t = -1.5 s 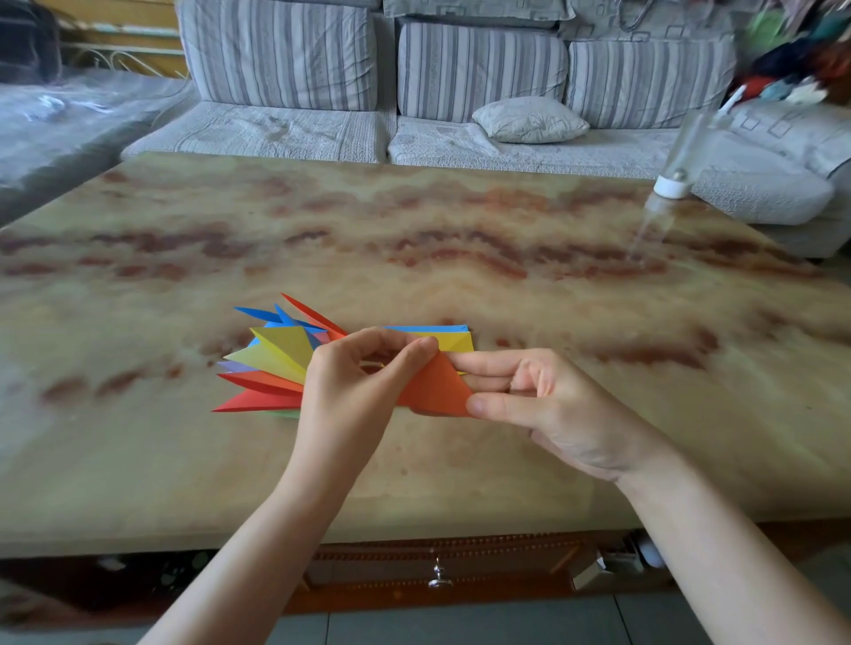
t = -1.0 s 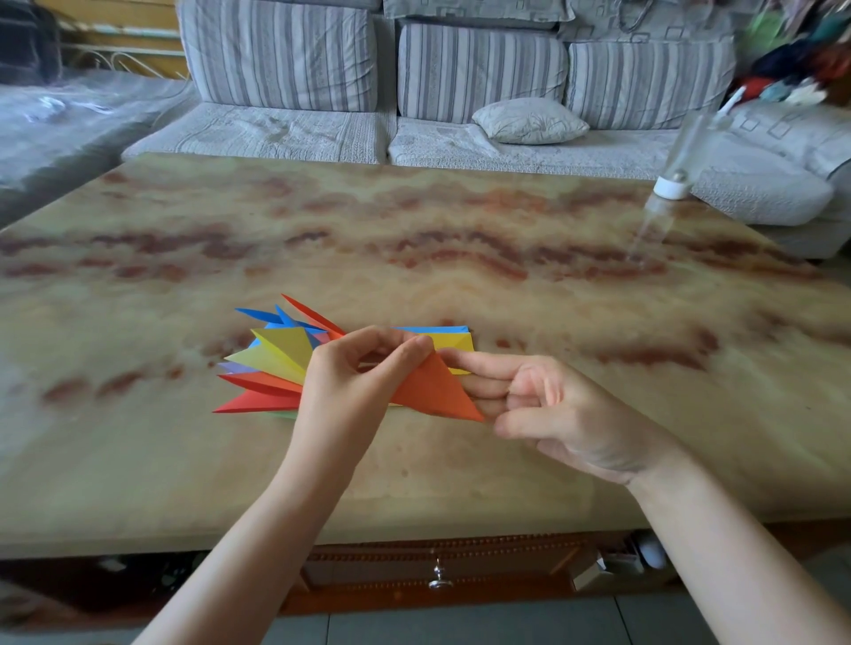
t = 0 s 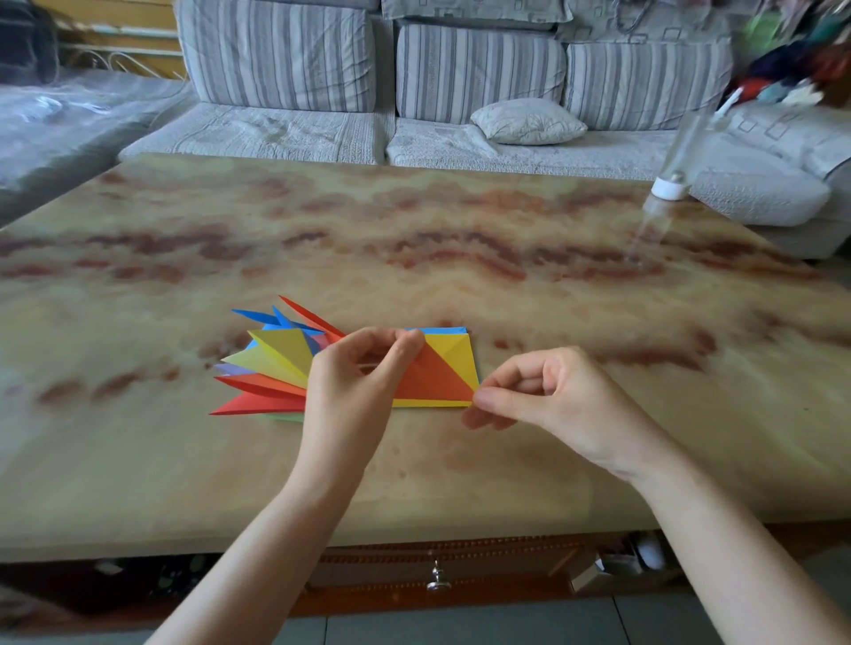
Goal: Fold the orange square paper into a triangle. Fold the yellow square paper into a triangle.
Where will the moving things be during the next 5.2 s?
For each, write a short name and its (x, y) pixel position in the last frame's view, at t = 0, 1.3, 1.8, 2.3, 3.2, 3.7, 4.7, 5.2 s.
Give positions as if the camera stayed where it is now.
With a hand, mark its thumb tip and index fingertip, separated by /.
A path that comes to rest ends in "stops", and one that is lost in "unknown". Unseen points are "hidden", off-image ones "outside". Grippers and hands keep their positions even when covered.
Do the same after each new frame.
orange paper: (428, 378) (520, 318) stops
yellow paper: (451, 356) (437, 363) (445, 352) (427, 363) (464, 370) (469, 370) (450, 339) (442, 327)
left hand: (415, 331)/(422, 346) (446, 380)/(442, 381) (419, 326)/(434, 333) (409, 342)/(389, 308) (451, 356)/(457, 332) (458, 362)/(462, 342) (458, 371)/(448, 366) (452, 357)/(441, 353)
right hand: (474, 397)/(472, 405) (577, 321)/(564, 316) (469, 357)/(465, 349) (458, 385)/(447, 385) (476, 348)/(484, 341) (478, 345)/(486, 344) (460, 377)/(464, 382) (483, 354)/(481, 362)

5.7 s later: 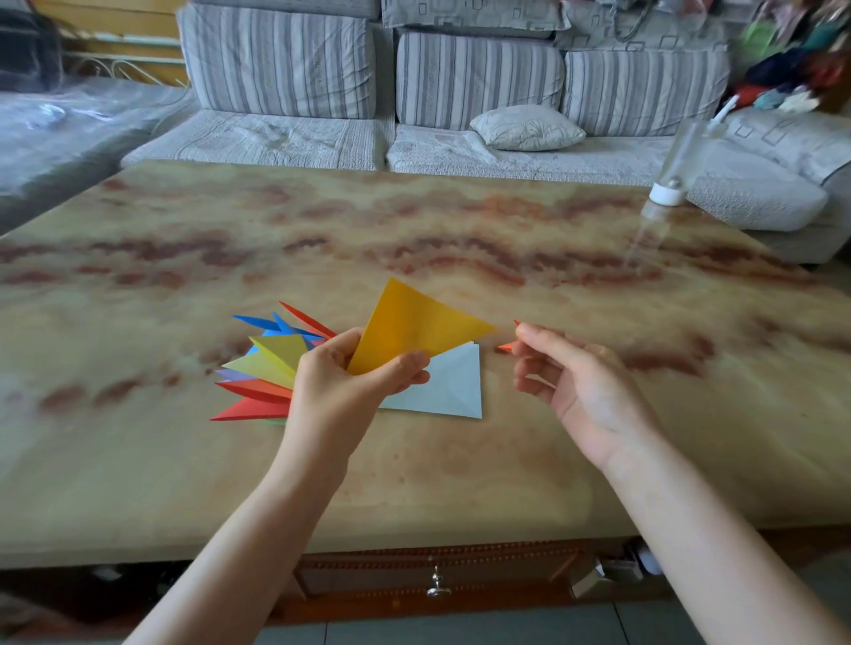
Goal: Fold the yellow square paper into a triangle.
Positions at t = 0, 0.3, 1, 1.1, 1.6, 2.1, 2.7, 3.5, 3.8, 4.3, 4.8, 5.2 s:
yellow paper: (411, 324) (442, 339) (531, 295) (504, 315) (452, 377) (460, 345) (460, 392) (478, 399) (481, 395) (484, 393) (471, 410) (464, 412)
left hand: (425, 353)/(414, 347) (455, 370)/(444, 363) (401, 352)/(397, 339) (401, 348)/(400, 333) (427, 367)/(430, 351) (436, 367)/(454, 378) (430, 349)/(428, 329) (440, 359)/(439, 351) (436, 358)/(440, 355) (441, 366)/(446, 372) (453, 371)/(455, 373) (452, 363)/(455, 374)
right hand: (521, 332)/(511, 331) (462, 367)/(454, 379) (533, 315)/(531, 320) (517, 332)/(508, 333) (480, 352)/(485, 319) (483, 347)/(474, 345) (460, 369)/(457, 354) (455, 374)/(457, 373) (467, 367)/(464, 364) (471, 363)/(464, 366) (461, 376)/(452, 383) (460, 382)/(454, 395)

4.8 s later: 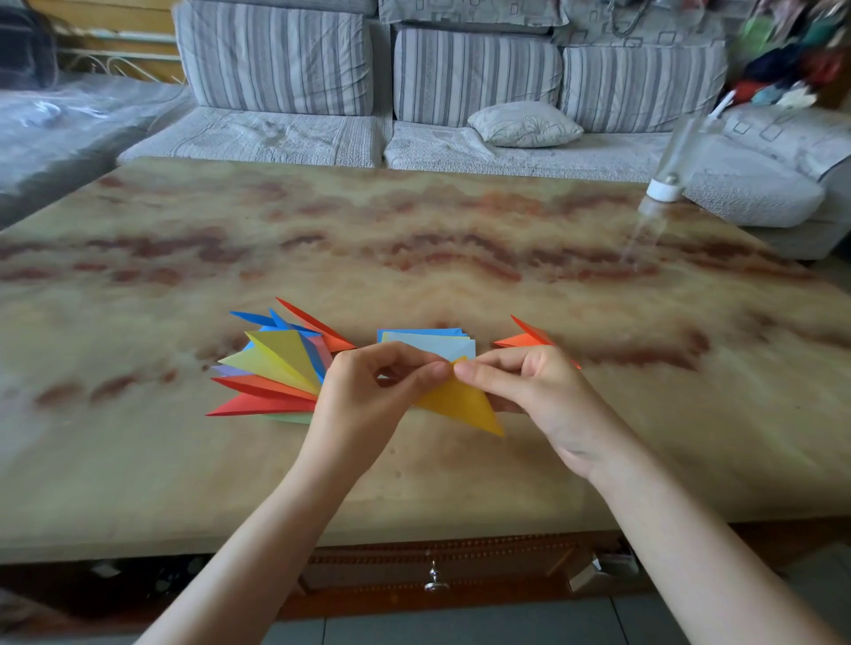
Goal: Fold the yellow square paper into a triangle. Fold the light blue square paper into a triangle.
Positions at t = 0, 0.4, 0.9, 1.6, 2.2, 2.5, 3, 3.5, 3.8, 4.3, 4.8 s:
yellow paper: (461, 400) (455, 403) (430, 390) (432, 377) (483, 371) (544, 367) (534, 368) stops
light blue paper: (439, 348) (439, 348) (439, 348) (439, 348) (439, 348) (439, 348) (448, 356) (440, 349) (448, 354) (439, 336) (456, 355)
left hand: (448, 365)/(449, 367) (447, 357)/(450, 368) (429, 340)/(428, 366) (421, 329)/(419, 359) (453, 355)/(454, 348) (456, 410)/(444, 352) (438, 372)/(442, 374) (408, 310)/(428, 305) (413, 341)/(406, 320) (409, 350)/(406, 308) (444, 333)/(438, 315)
right hand: (456, 370)/(447, 377) (455, 376)/(449, 389) (448, 389)/(443, 404) (469, 397)/(466, 410) (511, 370)/(515, 371) (570, 367)/(573, 371) (550, 334)/(540, 327) (472, 361)/(463, 350) (473, 369)/(455, 369) (460, 374)/(463, 369) (470, 355)/(484, 345)

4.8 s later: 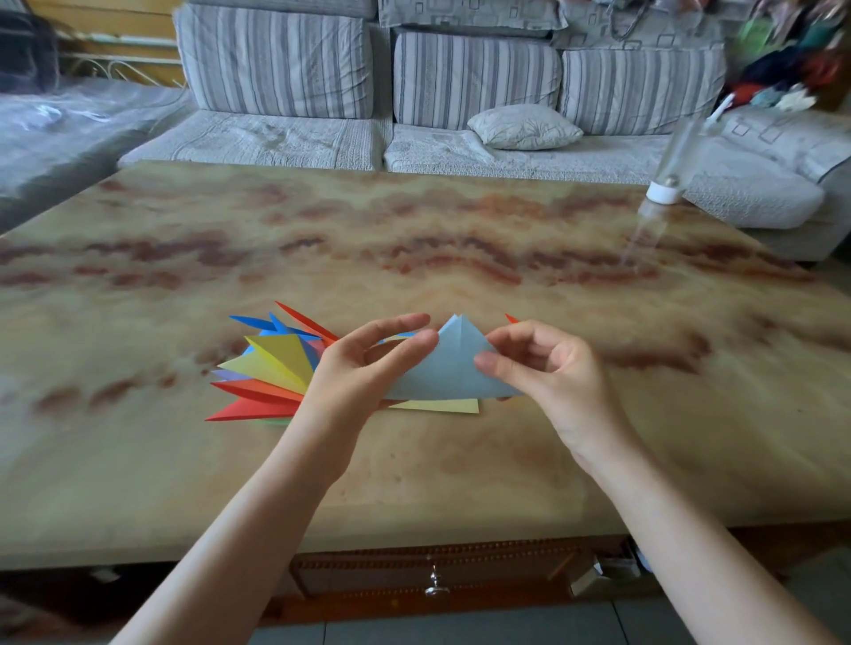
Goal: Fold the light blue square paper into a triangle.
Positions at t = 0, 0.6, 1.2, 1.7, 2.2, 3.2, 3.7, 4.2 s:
light blue paper: (456, 364) (453, 378) (444, 391) (445, 393) (437, 358) (440, 377) (409, 374) (374, 344)
left hand: (444, 338)/(438, 320) (444, 355)/(442, 326) (448, 354)/(445, 337) (448, 349)/(446, 347) (422, 330)/(422, 342) (450, 360)/(443, 365) (423, 344)/(419, 365) (387, 312)/(385, 336)
right hand: (470, 359)/(484, 349) (470, 365)/(476, 352) (462, 372)/(467, 361) (464, 372)/(468, 365) (449, 380)/(443, 370) (452, 376)/(447, 380) (441, 396)/(434, 407) (458, 417)/(452, 429)

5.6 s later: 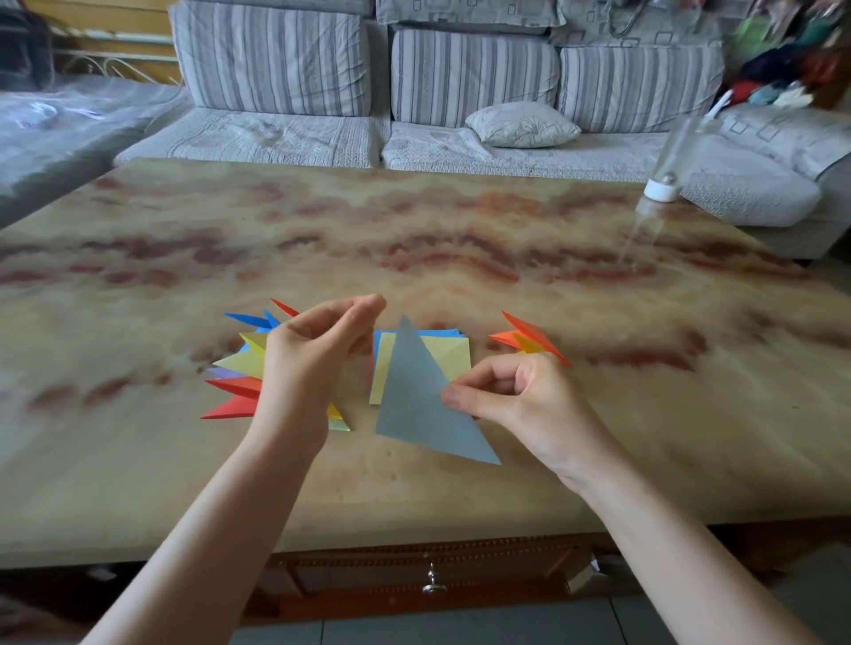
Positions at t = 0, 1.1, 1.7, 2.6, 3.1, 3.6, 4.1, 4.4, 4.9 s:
light blue paper: (423, 406) (441, 341) (444, 385) (460, 392) (460, 371) (464, 385) (461, 379) (462, 381) (444, 408)
left hand: (379, 297)/(384, 305) (429, 362)/(443, 341) (434, 339)/(438, 322) (440, 341)/(443, 334) (429, 338)/(424, 336) (442, 353)/(443, 355) (435, 348)/(437, 348) (434, 353)/(440, 359) (450, 359)/(449, 368)
right hand: (442, 399)/(445, 398) (459, 358)/(457, 360) (455, 368)/(457, 354) (455, 357)/(459, 363) (468, 356)/(457, 352) (466, 357)/(458, 358) (465, 353)/(456, 356) (465, 358)/(458, 365) (445, 376)/(438, 384)

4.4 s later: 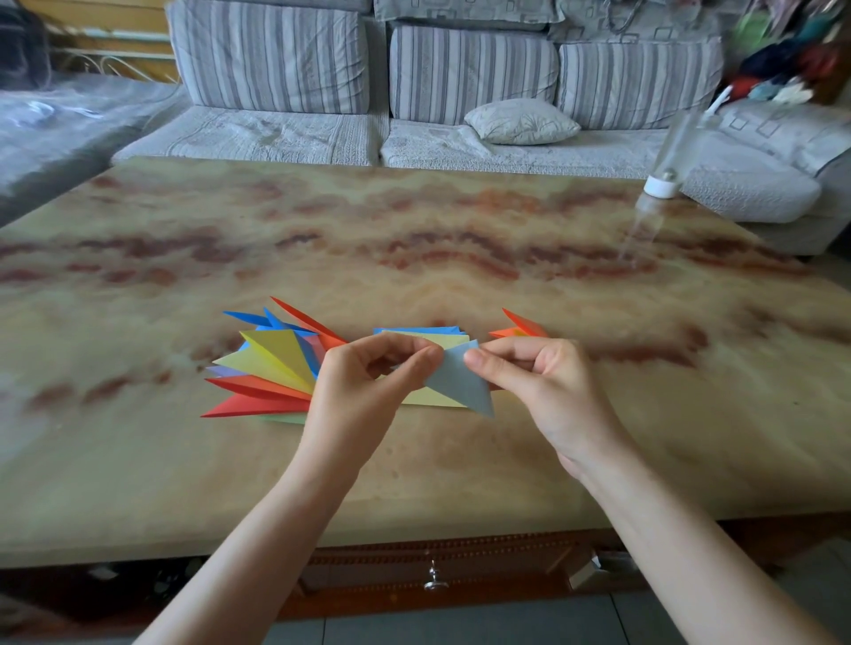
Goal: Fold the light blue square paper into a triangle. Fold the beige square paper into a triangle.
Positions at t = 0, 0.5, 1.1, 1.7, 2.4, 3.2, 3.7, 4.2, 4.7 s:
light blue paper: (463, 378) (438, 407) (417, 383) (395, 366) (431, 402) (454, 391) (548, 362) (560, 329) (560, 329)
beige paper: (428, 395) (428, 395) (428, 395) (428, 395) (428, 395) (428, 395) (428, 395) (441, 361) (445, 362)
left hand: (435, 350)/(441, 356) (451, 356)/(450, 366) (413, 331)/(415, 342) (386, 314)/(390, 329) (445, 356)/(443, 363) (446, 344)/(447, 360) (450, 403)/(434, 345) (438, 370)/(418, 388) (423, 341)/(431, 356)
right hand: (466, 355)/(459, 362) (446, 373)/(439, 381) (448, 384)/(437, 397) (475, 373)/(459, 380) (447, 371)/(446, 380) (461, 394)/(465, 377) (568, 355)/(565, 355) (556, 335)/(555, 337) (459, 369)/(466, 355)

